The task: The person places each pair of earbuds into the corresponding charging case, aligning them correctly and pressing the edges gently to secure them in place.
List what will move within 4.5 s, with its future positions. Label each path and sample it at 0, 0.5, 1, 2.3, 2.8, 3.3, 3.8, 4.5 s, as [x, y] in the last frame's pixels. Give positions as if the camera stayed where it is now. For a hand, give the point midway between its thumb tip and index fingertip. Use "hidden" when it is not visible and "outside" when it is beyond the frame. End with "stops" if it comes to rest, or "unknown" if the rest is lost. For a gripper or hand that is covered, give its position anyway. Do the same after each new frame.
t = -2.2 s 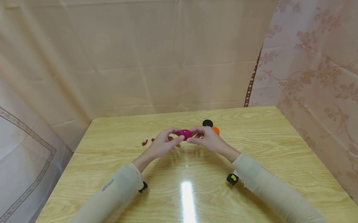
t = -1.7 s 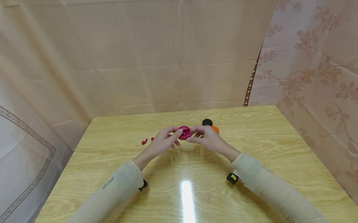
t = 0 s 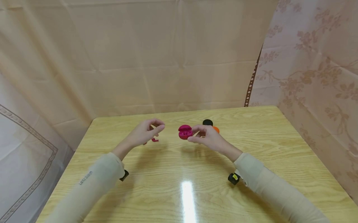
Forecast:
magenta earbud: [145, 144] [145, 144] [145, 144] [145, 142] [145, 142] [145, 141] [147, 141] [151, 140]
left hand: [165, 127] [153, 131] [147, 141] [144, 144] [144, 144] [148, 142] [150, 143] [155, 141]

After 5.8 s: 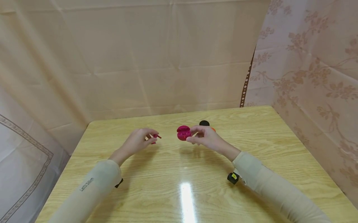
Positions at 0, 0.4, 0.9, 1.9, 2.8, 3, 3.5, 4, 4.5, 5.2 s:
magenta earbud: [157, 136] [159, 132] [164, 130] [179, 131] stops
left hand: [158, 138] [161, 133] [166, 132] [178, 135] stops

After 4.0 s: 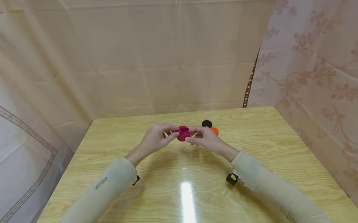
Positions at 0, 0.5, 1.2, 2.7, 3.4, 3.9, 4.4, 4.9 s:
left hand: [180, 133] [180, 134] [181, 133] [179, 132] [171, 136] [158, 139] stops

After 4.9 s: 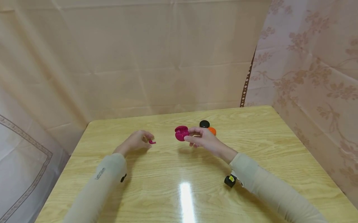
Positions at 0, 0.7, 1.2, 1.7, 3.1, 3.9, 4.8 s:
magenta earbud: [152, 142] [152, 142] [152, 142] [153, 143] [155, 139] [157, 133] [168, 135]
left hand: [154, 143] [154, 143] [154, 144] [154, 143] [155, 140] [158, 134] [170, 137]

